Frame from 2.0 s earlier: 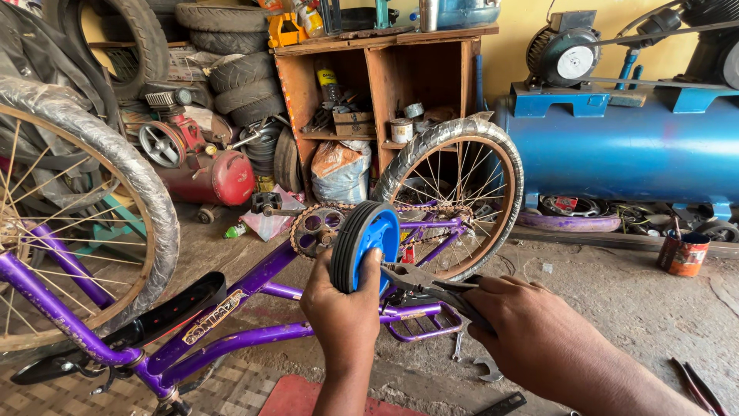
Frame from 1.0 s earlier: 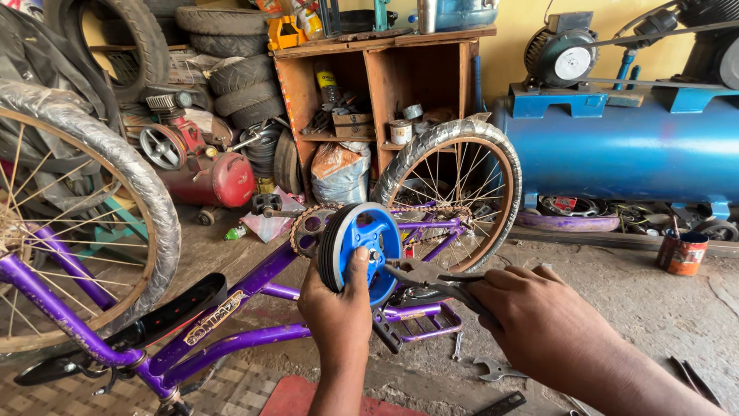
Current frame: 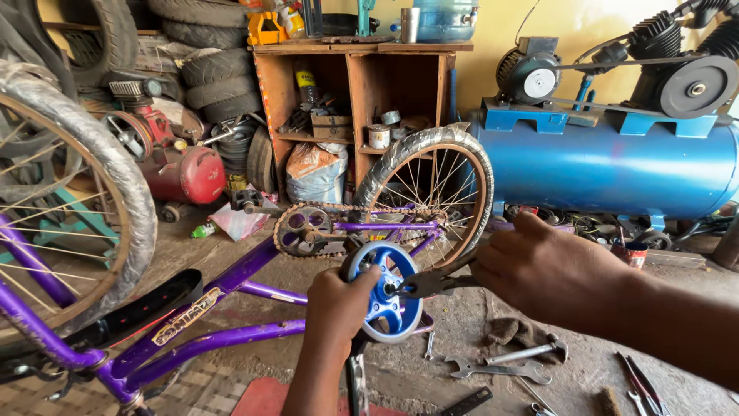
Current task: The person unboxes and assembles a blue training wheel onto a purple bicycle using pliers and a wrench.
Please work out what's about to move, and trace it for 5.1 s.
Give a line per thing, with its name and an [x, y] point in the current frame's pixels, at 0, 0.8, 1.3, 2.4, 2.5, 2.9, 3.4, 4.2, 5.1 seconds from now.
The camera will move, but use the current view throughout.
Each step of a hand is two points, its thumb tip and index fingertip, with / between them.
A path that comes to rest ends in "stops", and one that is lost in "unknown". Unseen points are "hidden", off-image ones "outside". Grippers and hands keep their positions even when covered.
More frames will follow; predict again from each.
blue training wheel with black bracket: [383, 291] [358, 280] [364, 294] [340, 287] [350, 292] [363, 294] [373, 295] [370, 294] [364, 286]
combination pliers: [440, 281] [452, 297] outside [445, 223] [435, 268] [425, 287] [418, 291] [422, 285] [412, 286]
left hand: [377, 273]/[370, 288] [347, 259]/[348, 270] [358, 273]/[359, 293] [309, 261]/[326, 280] [315, 264]/[331, 283] [336, 265]/[345, 286] [353, 268]/[355, 286] [345, 266]/[352, 283] [338, 265]/[350, 276]
right hand: [510, 282]/[487, 269] [448, 323]/[445, 319] outside [452, 288]/[437, 248] [450, 313]/[434, 265] [468, 318]/[435, 271] [485, 311]/[438, 269] [491, 310]/[440, 264] [490, 309]/[444, 276]

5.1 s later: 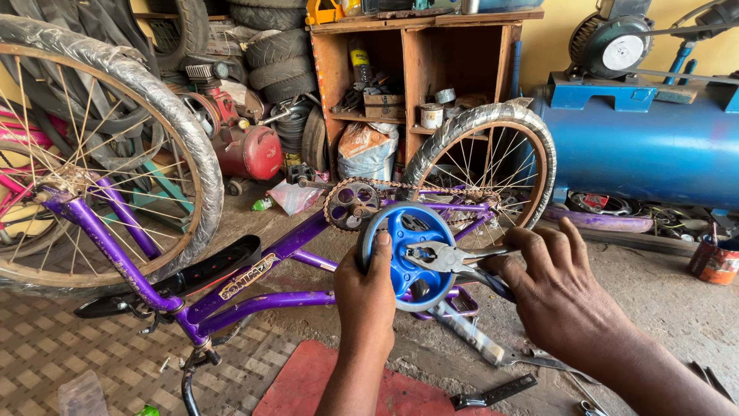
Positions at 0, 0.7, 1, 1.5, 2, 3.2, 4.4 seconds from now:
blue training wheel with black bracket: [408, 255] [406, 265] [406, 288] [411, 288] [410, 288] [411, 273] [415, 246]
combination pliers: [455, 260] [465, 267] [467, 288] [466, 288] [458, 289] [493, 246] [470, 258]
left hand: [383, 233]/[395, 245] [391, 240]/[385, 239] [397, 255]/[388, 236] [400, 252]/[395, 245] [402, 252]/[398, 248] [404, 254]/[389, 242] [394, 242]/[384, 246]
right hand: [536, 289]/[489, 252] [544, 307]/[501, 262] [530, 321]/[495, 264] [525, 322]/[488, 264] [515, 335]/[485, 266] [547, 299]/[515, 242] [535, 304]/[500, 249]

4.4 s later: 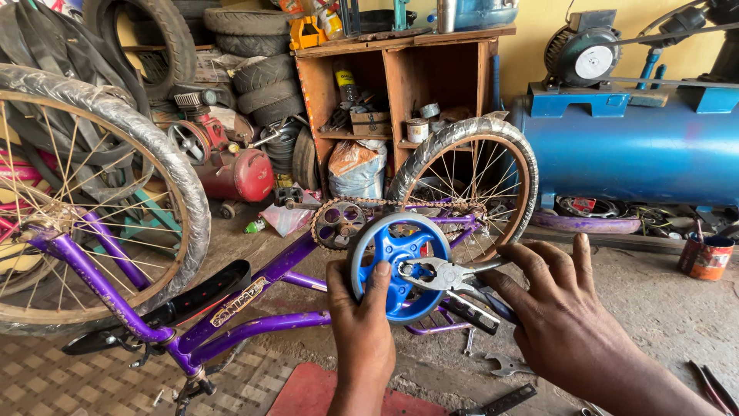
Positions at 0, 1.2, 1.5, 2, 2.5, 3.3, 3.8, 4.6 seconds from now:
blue training wheel with black bracket: [401, 267] [395, 266] [394, 269] [420, 291] [424, 292] [422, 271] stops
combination pliers: [454, 277] [448, 278] [511, 247] outside outside stops
black hub cap: outside outside outside outside outside [455, 268] [431, 275] [435, 277]
left hand: [380, 265]/[370, 269] [377, 265]/[366, 272] [380, 262]/[366, 267] [407, 274]/[394, 283] [411, 276]/[405, 283] [399, 256]/[403, 262] [401, 257]/[406, 266] [407, 257]/[411, 268]
right hand: [524, 318]/[486, 265] [516, 313]/[482, 266] [510, 310]/[517, 278] outside outside [471, 279]/[466, 252] [448, 291]/[442, 262] [446, 295]/[438, 263]

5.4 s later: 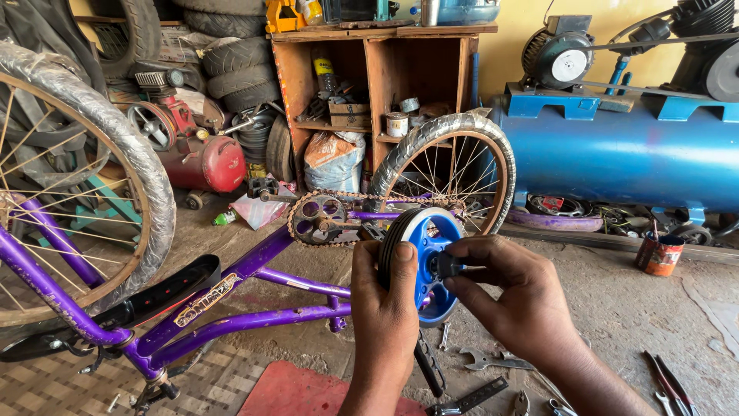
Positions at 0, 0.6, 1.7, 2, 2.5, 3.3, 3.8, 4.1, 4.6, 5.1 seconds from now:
blue training wheel with black bracket: [424, 267] [422, 264] [424, 267] [422, 267] [423, 267] [431, 270] [450, 279] [452, 270] [452, 273] [445, 277]
black hub cap: [443, 266] [438, 264] [440, 267] [443, 264] [440, 268] [451, 273] [465, 297] [469, 288] [466, 290] [458, 292]
left hand: [404, 246]/[404, 257] [406, 247]/[405, 258] [410, 250]/[405, 258] [407, 248]/[405, 259] [407, 246]/[406, 260] [435, 272]/[413, 253] [443, 276]/[421, 258] [464, 312]/[409, 236] [473, 326]/[417, 245] [464, 306]/[413, 248]
right hand: [452, 284]/[452, 251] [443, 282]/[453, 252] [443, 285]/[450, 255] [448, 282]/[450, 248] [445, 284]/[444, 256] [453, 290]/[463, 238] [456, 313]/[472, 224] [463, 292]/[480, 234] [460, 303]/[481, 225] [453, 295]/[477, 231]

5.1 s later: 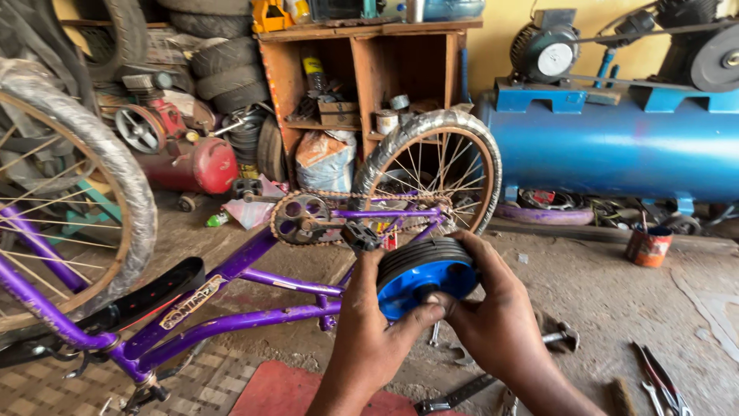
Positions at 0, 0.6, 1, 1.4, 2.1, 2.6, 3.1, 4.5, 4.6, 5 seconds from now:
blue training wheel with black bracket: [425, 278] [428, 278] [414, 275] [418, 278] [361, 229] [404, 188] [400, 207] [422, 373] stops
black hub cap: [426, 295] [430, 292] [416, 289] [421, 292] [353, 227] [389, 187] [384, 206] [420, 361] [422, 368] [422, 368]
blue training wheel: hidden hidden hidden hidden hidden hidden hidden outside outside [516, 389]
left hand: [443, 307]/[393, 249] [442, 311]/[393, 246] [434, 303]/[387, 251] [434, 301]/[390, 254] [314, 240]/[343, 218] [328, 232]/[322, 223] [395, 260]/[348, 221] [384, 324]/[372, 319] [385, 327]/[373, 321] [391, 331]/[377, 322]
right hand: [434, 297]/[458, 232] [433, 302]/[455, 231] [423, 299]/[447, 228] [427, 301]/[451, 235] [421, 289]/[419, 275] [450, 250]/[451, 243] [456, 261]/[455, 258] outside outside [491, 397]/[475, 389]

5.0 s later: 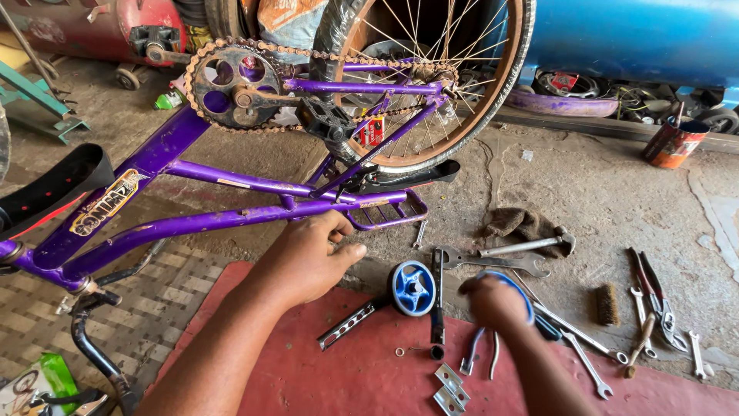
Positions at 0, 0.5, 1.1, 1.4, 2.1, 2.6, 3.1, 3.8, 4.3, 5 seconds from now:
blue training wheel: [508, 295] [481, 324] [507, 213] [441, 209] [402, 89] [364, 118] [278, 136] [278, 156] [278, 158] [321, 149]
black slotted metal bracket: [438, 297] [436, 290] [484, 254] [412, 192] [309, 135] [332, 145] [320, 361] [300, 311] [300, 319] [318, 319]
small metal washer: [400, 351] [400, 351] [400, 351] [400, 351] [400, 351] [400, 351] [400, 351] [400, 351] [394, 310] [359, 32]
left hand: [362, 250]/[344, 237] [362, 255]/[345, 233] [438, 262]/[394, 191] [423, 212]/[383, 119] [325, 159]/[286, 54] [342, 164]/[332, 98] [271, 180]/[286, 186] [270, 184]/[286, 186] [260, 197]/[272, 195] [300, 186]/[308, 185]
right hand: [479, 303]/[462, 293] [434, 345]/[447, 338] [492, 142]/[494, 152] [440, 113]/[429, 127] [514, 10]/outside [401, 96]/outside [441, 265]/[436, 251] [421, 347]/[420, 343] [412, 349]/[411, 351] [406, 70]/[407, 57]

